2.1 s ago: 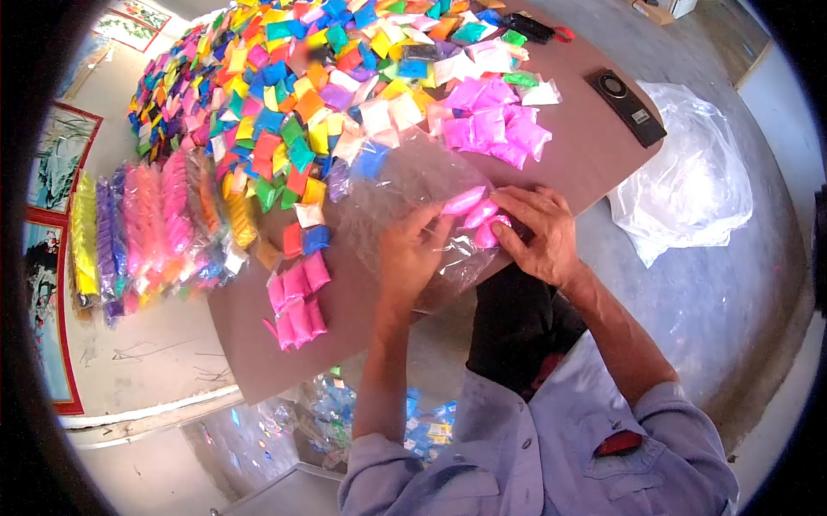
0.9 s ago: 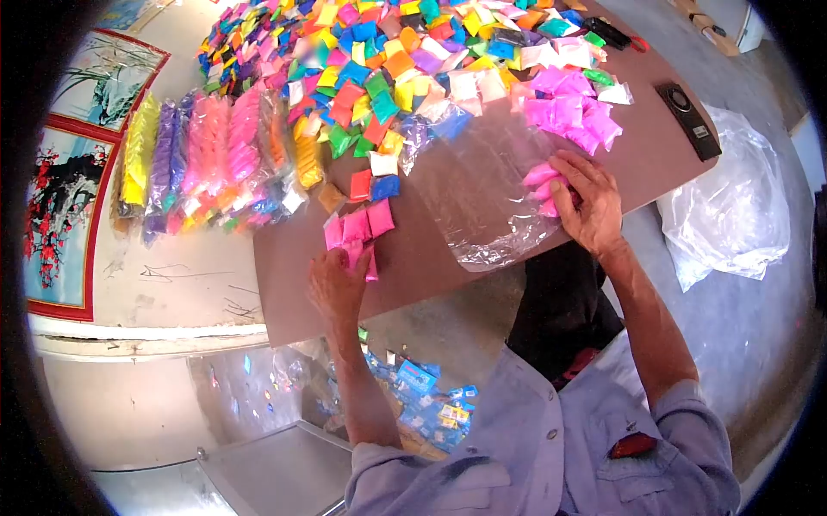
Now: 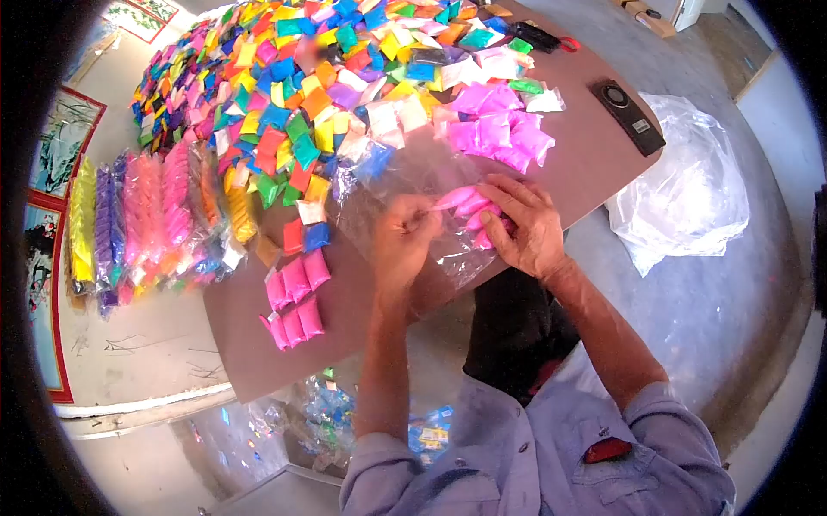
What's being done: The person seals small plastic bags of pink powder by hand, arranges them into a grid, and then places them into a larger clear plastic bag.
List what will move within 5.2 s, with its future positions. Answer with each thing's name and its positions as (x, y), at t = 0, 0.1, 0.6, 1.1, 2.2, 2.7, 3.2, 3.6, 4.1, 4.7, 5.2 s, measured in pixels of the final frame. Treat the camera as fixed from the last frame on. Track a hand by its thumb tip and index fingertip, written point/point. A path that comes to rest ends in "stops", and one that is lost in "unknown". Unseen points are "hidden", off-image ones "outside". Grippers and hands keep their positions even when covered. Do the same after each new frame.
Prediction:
large clear plastic bag: (424, 213) (425, 211) (420, 214) (413, 229) (414, 230) (422, 227) (423, 217) (424, 217) (410, 232) stops
pink powder packet: (454, 199) (456, 197) (463, 193) (461, 198) (461, 202) (463, 199) (463, 192) (468, 188) (462, 198) (459, 206) (465, 199)
pink powder packet: (310, 317) (310, 317) (310, 317) (310, 317) (330, 326) (393, 219) (451, 185) (460, 181) stops
pink powder packet: (293, 326) (293, 326) (293, 326) (293, 326) (293, 326) (293, 326) (293, 326) (293, 326) (293, 326) (308, 322) (344, 329)
left hand: (432, 213)/(429, 204) (440, 214)/(436, 205) (444, 216)/(445, 198) (418, 234)/(412, 218) (337, 325)/(315, 313) (401, 224)/(385, 217) (436, 199)/(435, 183) (442, 195)/(446, 176) (390, 229)/(384, 211) (317, 323)/(296, 317) (342, 319)/(329, 309)

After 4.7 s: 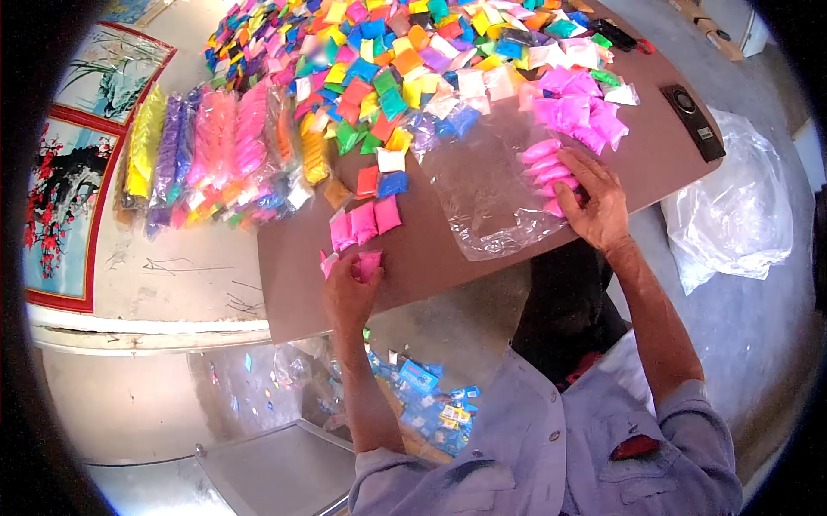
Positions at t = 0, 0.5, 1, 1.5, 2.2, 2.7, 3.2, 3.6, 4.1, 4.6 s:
pink powder packet: (539, 152) (545, 147) (546, 142) (546, 140) (536, 157) (526, 160) (519, 166) (516, 164) (526, 155) (534, 151)
pink powder packet: (368, 264) (405, 274) (499, 146) (533, 133) (526, 150) (520, 149) (517, 153) (514, 153) (520, 147) (526, 143)
pink powder packet: (329, 267) (329, 267) (329, 267) (329, 267) (329, 267) (329, 267) (336, 276) (358, 274) (487, 145) (514, 140)
left hand: (377, 267)/(357, 258) (406, 264)/(393, 254) (490, 157)/(482, 150) (515, 146)/(516, 130) (503, 173)/(509, 153) (456, 194)/(451, 176) (336, 271)/(322, 264) (361, 277)/(352, 267) (489, 150)/(476, 141) (503, 151)/(496, 138)
right hand: (562, 185)/(565, 154) (563, 186)/(564, 155) (562, 188)/(565, 155) (562, 188)/(565, 154) (547, 182)/(546, 142) (544, 181)/(539, 144) (550, 182)/(545, 147) (551, 182)/(546, 149) (548, 185)/(545, 146) (546, 188)/(545, 144)

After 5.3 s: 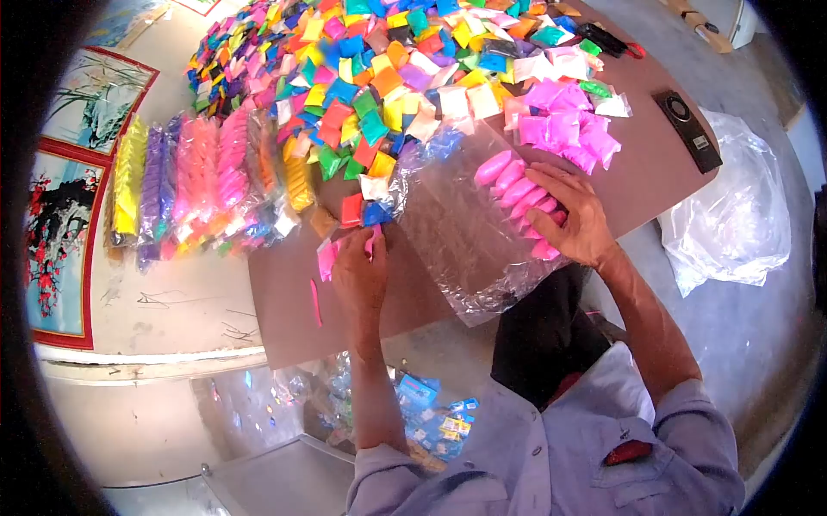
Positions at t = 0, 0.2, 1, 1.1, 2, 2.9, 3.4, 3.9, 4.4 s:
large clear plastic bag: (476, 223) (477, 221) (481, 220) (477, 218) (491, 209) (484, 209) (472, 223) (476, 220) (481, 220)
pink powder packet: (372, 241) (385, 251) (403, 228) (420, 211) (478, 158) (486, 158) stops
pink powder packet: (349, 251) (349, 251) (349, 251) (349, 251) (349, 251) (349, 251) (349, 251) (357, 245) (447, 228)
left hand: (379, 235)/(373, 231) (394, 260)/(386, 261) (399, 237)/(391, 233) (419, 219)/(412, 215) (471, 168)/(461, 147) (477, 175)/(475, 153) (382, 235)/(369, 229) (357, 252)/(347, 250) (446, 234)/(434, 221)

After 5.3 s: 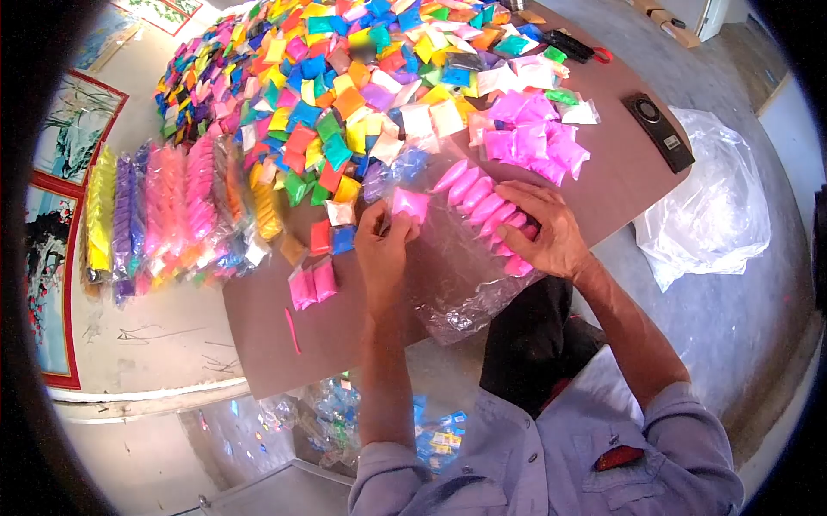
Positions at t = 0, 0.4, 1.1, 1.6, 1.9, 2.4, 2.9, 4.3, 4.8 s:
large clear plastic bag: (452, 241) (452, 236) (447, 233) (450, 226) (451, 224) (439, 232) (441, 240) (455, 224) (450, 227)
pink powder packet: (498, 219) (497, 218) (484, 235) stops
pink powder packet: (486, 208) (486, 207) (473, 222) stops
pink powder packet: (410, 205) (434, 181) (443, 178) (452, 176) (451, 171) (449, 170) (448, 172) (450, 166) (452, 163)
pink powder packet: (324, 280) (324, 280) (324, 280) (324, 280) (324, 280) (324, 280) (328, 281) (414, 174) (430, 176)
left hand: (405, 213)/(397, 203) (422, 195)/(417, 187) (425, 197)/(421, 179) (426, 184)/(432, 168) (417, 190)/(421, 168) (414, 221)/(408, 207) (335, 282)/(318, 271) (407, 191)/(401, 178) (416, 189)/(414, 181)
right hand: (506, 231)/(504, 190) (504, 231)/(503, 191) (469, 191)/(464, 156) (469, 187)/(472, 148) stops

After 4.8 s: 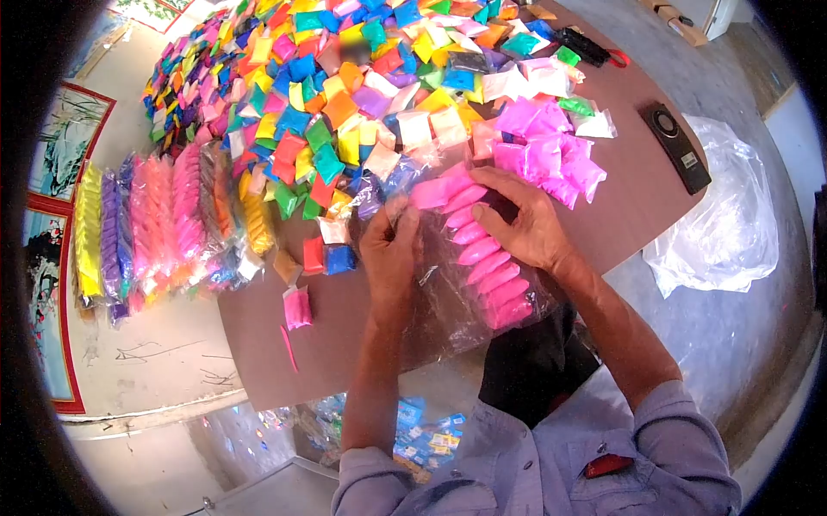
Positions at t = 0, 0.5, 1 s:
pink powder packet: (430, 193) (444, 171) (448, 167)
left hand: (415, 211)/(412, 200) (424, 203)/(417, 181) (430, 209)/(429, 171)

